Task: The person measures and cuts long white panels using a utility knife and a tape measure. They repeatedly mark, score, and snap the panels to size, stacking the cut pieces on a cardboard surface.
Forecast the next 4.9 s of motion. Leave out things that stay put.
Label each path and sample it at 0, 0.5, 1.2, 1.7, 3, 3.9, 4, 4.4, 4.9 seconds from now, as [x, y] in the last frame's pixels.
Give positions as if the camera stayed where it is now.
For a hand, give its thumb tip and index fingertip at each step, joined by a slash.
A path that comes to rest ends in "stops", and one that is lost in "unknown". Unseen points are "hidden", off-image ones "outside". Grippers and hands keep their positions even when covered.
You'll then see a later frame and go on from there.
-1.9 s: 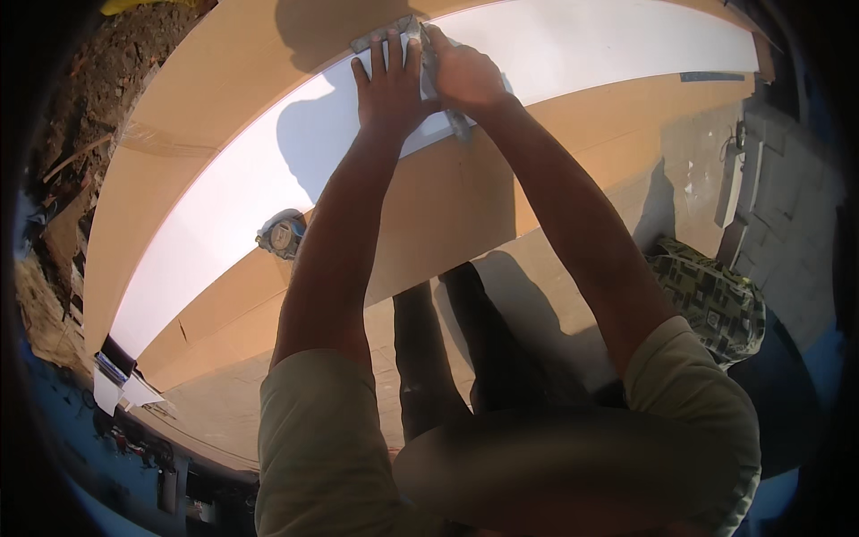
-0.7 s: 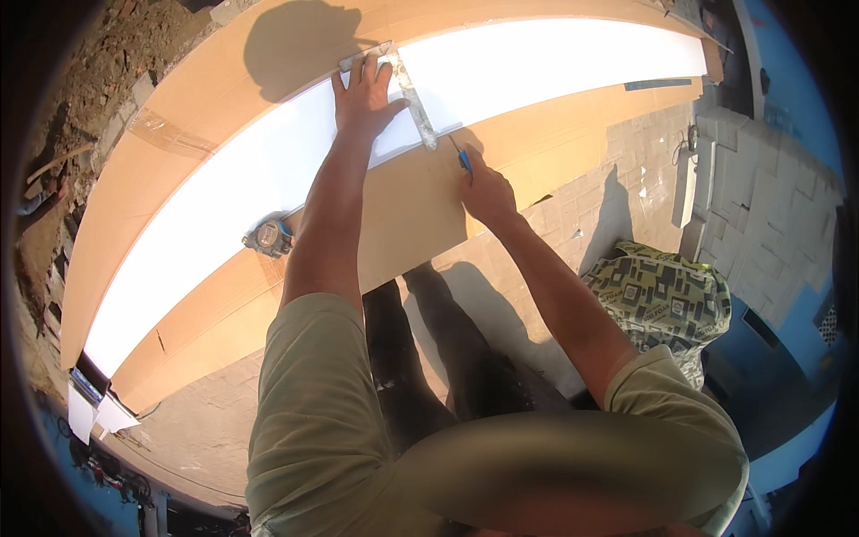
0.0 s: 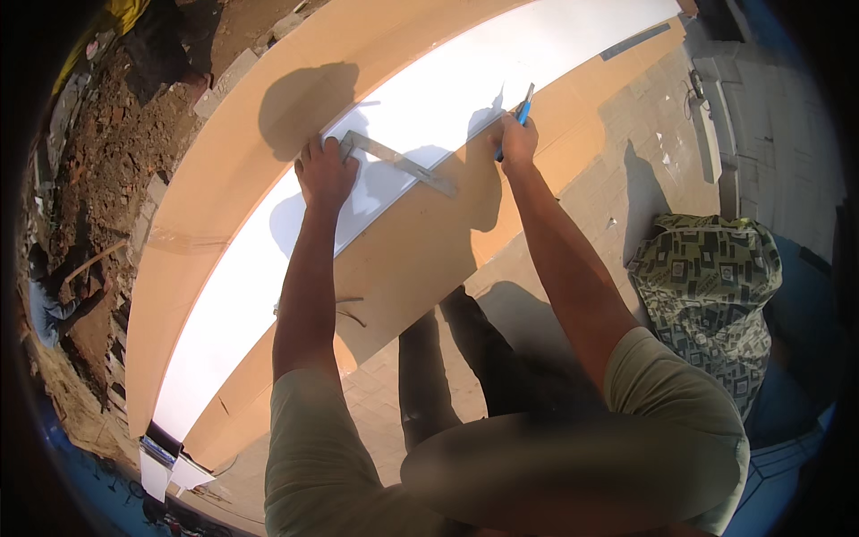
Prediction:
blue utility knife: [519, 115] [541, 105] [561, 152] [642, 90] hidden hidden hidden hidden hidden
metal L-shaped try square: [389, 157] [331, 106] [376, 141] [296, 217] [273, 127] [320, 365] [341, 357] [445, 143] hidden
long white panel: [530, 51] [530, 51] [530, 51] [568, 47] hidden hidden hidden hidden hidden
long white panel: [248, 275] [248, 275] [217, 325] [244, 361] [231, 358] stops
left hand: [346, 157]/[328, 142] [299, 129]/[288, 136] [353, 156]/[345, 134] [247, 186]/[259, 173] [234, 370]/[243, 344] [330, 460]/[330, 454] [336, 445]/[337, 439] [487, 388]/[473, 335] outside
right hand: [508, 115]/[507, 116] [536, 94]/[533, 90] [558, 129]/[548, 141] [661, 71]/[644, 65] unknown

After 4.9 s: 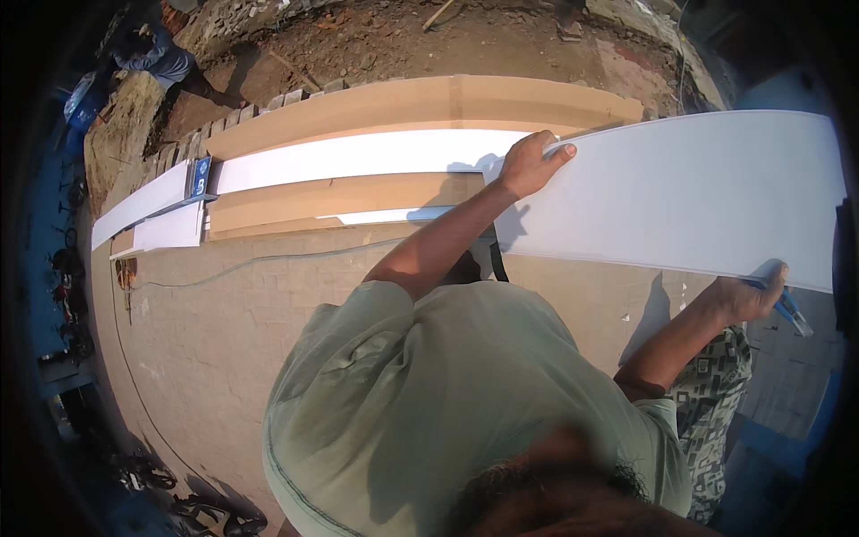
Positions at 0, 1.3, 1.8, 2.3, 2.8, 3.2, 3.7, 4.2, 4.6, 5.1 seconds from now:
blue utility knife: [784, 306] [408, 140] [382, 159] [385, 140] [410, 153] [461, 163] [433, 182] [313, 165] [223, 172] [267, 161]
blue and grey tape measure: [469, 165] [469, 165] [469, 165] [469, 165] [469, 165] [464, 183] [428, 181] [309, 168] [222, 173] [202, 179]
long white panel: [685, 195] [364, 147] [361, 163] [387, 159] [396, 164] [405, 167] [398, 157] [359, 160] stops
left hand: [573, 152]/[554, 150] [285, 184]/[292, 187] [300, 177]/[298, 188] [296, 179]/[304, 182] [326, 161]/[336, 160] [327, 157]/[334, 160] [351, 156]/[357, 158] [276, 184]/[281, 185] [232, 192]/[226, 191] [240, 176]/[231, 176]
right hand: [783, 270]/[779, 264] [411, 124]/[410, 127] [381, 145]/[382, 148] [380, 131]/[384, 136] [405, 148]/[407, 151] [460, 165]/[473, 159] [426, 184]/[435, 175] [307, 172]/[312, 161] [222, 177]/[222, 167] [265, 163]/[269, 160]

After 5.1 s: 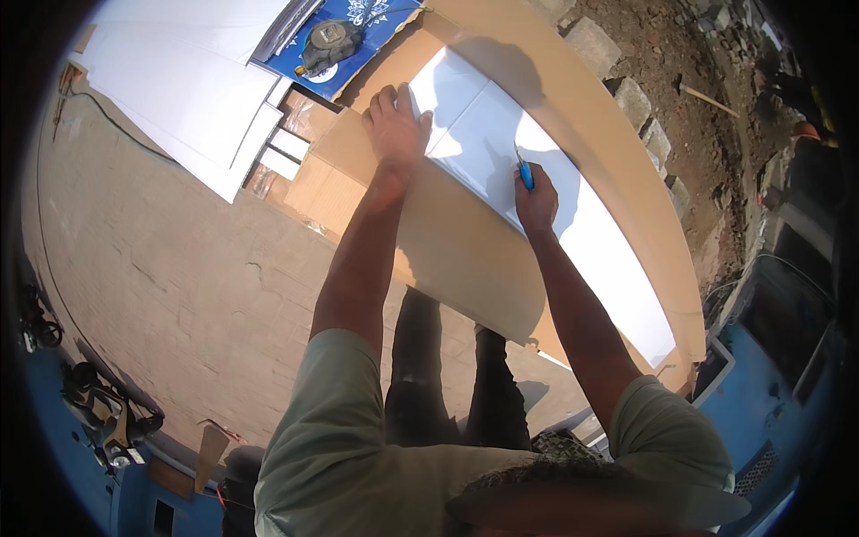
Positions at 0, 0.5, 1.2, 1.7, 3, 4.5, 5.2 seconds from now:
blue utility knife: [525, 172] [586, 284] [563, 276] [557, 281] [552, 278] [620, 374] [639, 360]
long white panel: [564, 201] [544, 216] [524, 201] [527, 196] [504, 192] [550, 215] [550, 215]
left hand: [431, 116]/[407, 89] [489, 140]/[466, 134] [432, 103]/[398, 89] [425, 108]/[400, 96] [380, 102]/[366, 93] [602, 335]/[615, 321] [628, 339]/[648, 328]
right hand: [520, 172]/[525, 168] [587, 273]/[587, 273] [565, 262]/[561, 262] [569, 268]/[562, 266] [555, 264]/[550, 264] [628, 367]/[626, 364] [645, 357]/[642, 352]

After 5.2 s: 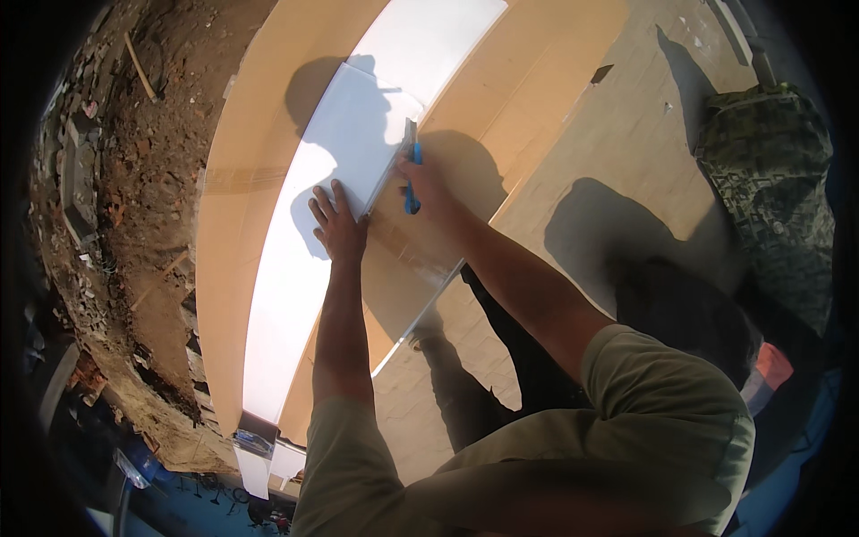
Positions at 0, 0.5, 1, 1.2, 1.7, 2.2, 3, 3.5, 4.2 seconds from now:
blue utility knife: [412, 168] [389, 65] [361, 63] [367, 84] [428, 101] [456, 113] outside [711, 41] [725, 180]
long white panel: [306, 208] [306, 208] [306, 208] [306, 208] [306, 208] [306, 208] [355, 236] [252, 278] [205, 284]
long white panel: [429, 34] [429, 34] [429, 34] [429, 34] [429, 34] [429, 34] [459, 56] [487, 53] [595, 215]
left hand: [366, 219]/[334, 183] [400, 162]/[367, 118] [397, 160]/[369, 117] [394, 158]/[370, 116] [383, 155]/[370, 113] [394, 158]/[369, 114] [341, 266]/[361, 244] [337, 486]/[318, 457] outside
right hand: [400, 157]/[397, 157] [401, 79]/[389, 58] [377, 73]/[353, 58] [376, 75]/[349, 62] [456, 113]/[429, 96] [478, 118]/[457, 97] outside [677, 46]/[648, 50] [736, 209]/[668, 170]

